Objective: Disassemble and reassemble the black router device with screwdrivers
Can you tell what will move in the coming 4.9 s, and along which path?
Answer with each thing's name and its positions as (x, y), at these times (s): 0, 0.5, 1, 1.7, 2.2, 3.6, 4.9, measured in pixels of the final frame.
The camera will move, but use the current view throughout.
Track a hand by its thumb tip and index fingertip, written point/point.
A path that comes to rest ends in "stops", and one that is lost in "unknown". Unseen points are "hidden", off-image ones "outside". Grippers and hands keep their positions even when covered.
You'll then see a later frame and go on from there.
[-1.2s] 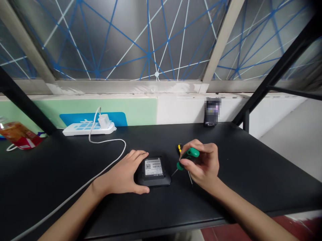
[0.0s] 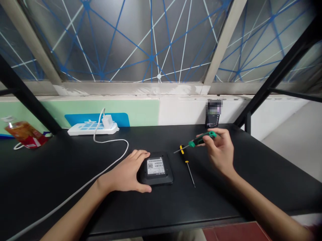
green and black screwdriver: (197, 141) (192, 144) (191, 144) (190, 145) (191, 145) (183, 143) (198, 150)
right hand: (203, 135)/(210, 132) (197, 139)/(202, 135) (196, 139)/(202, 135) (197, 139)/(201, 135) (197, 139)/(201, 135) (182, 141)/(191, 134) (198, 154)/(203, 156)

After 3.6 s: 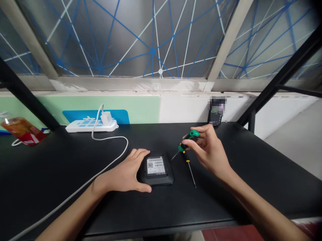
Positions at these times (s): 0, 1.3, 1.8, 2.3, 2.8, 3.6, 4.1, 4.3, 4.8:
green and black screwdriver: (185, 143) (200, 149) (195, 153) (192, 154) stops
right hand: (183, 140)/(193, 133) (200, 153)/(204, 155) (191, 154)/(195, 151) (158, 153)/(162, 151) (156, 149)/(164, 151) (151, 142)/(163, 156) (162, 156)/(163, 151) (162, 172)/(160, 153) (167, 193)/(158, 152)

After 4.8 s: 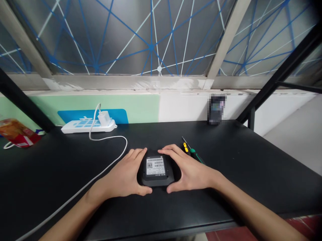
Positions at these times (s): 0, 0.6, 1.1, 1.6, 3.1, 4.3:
black router cover with label and metal plate: (156, 169) (157, 168) (157, 167) (156, 165) (162, 153) (173, 151)
router shell with green circuit board: hidden hidden hidden hidden (155, 171) (128, 171)
left hand: (148, 189)/(150, 151) (147, 189)/(152, 150) (149, 189)/(152, 149) (151, 190)/(151, 144) (168, 173)/(166, 128) (123, 190)/(134, 145)
right hand: (169, 195)/(159, 152) (168, 190)/(159, 149) (168, 189)/(159, 147) (168, 189)/(161, 144) (164, 187)/(171, 130) (167, 173)/(175, 127)

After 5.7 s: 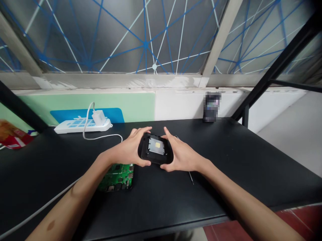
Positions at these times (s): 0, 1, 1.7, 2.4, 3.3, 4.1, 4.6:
yellow and black screwdriver: (191, 177) (191, 177) (191, 177) (191, 177) (185, 157) (182, 139) (178, 141)
black router cover with label and metal plate: (156, 148) (157, 147) (159, 144) (158, 168) (158, 171) stops
left hand: (150, 164)/(153, 128) (149, 163)/(151, 132) (146, 154)/(148, 147) (149, 190)/(154, 152) (154, 200)/(155, 153) (153, 201)/(154, 155) (153, 200)/(155, 156)
right hand: (163, 168)/(165, 127) (162, 165)/(165, 125) (161, 160)/(169, 125) (171, 189)/(160, 141) (175, 142)/(180, 138) (177, 137)/(180, 128) (175, 142)/(183, 127)

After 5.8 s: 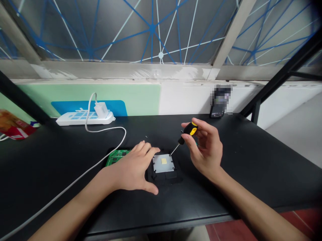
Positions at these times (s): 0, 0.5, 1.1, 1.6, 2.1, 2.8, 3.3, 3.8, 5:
yellow and black screwdriver: (185, 135) (185, 135) (183, 136) (179, 136) (178, 137) (180, 141) (180, 134) (179, 138) (181, 138)
right hand: (183, 137)/(192, 121) (183, 137)/(192, 121) (183, 137)/(188, 121) (175, 136)/(180, 123) (175, 134)/(176, 125) (183, 140)/(179, 130) (174, 135)/(177, 120) (177, 137)/(177, 127) (172, 140)/(176, 128)

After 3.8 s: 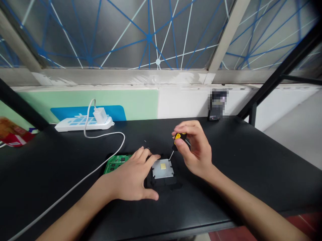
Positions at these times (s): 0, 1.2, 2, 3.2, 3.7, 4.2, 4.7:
right hand: (175, 141)/(175, 132) (170, 144)/(174, 133) (173, 143)/(174, 132) (172, 141)/(175, 126) (176, 143)/(177, 129) (169, 147)/(176, 132) (184, 139)/(180, 128)

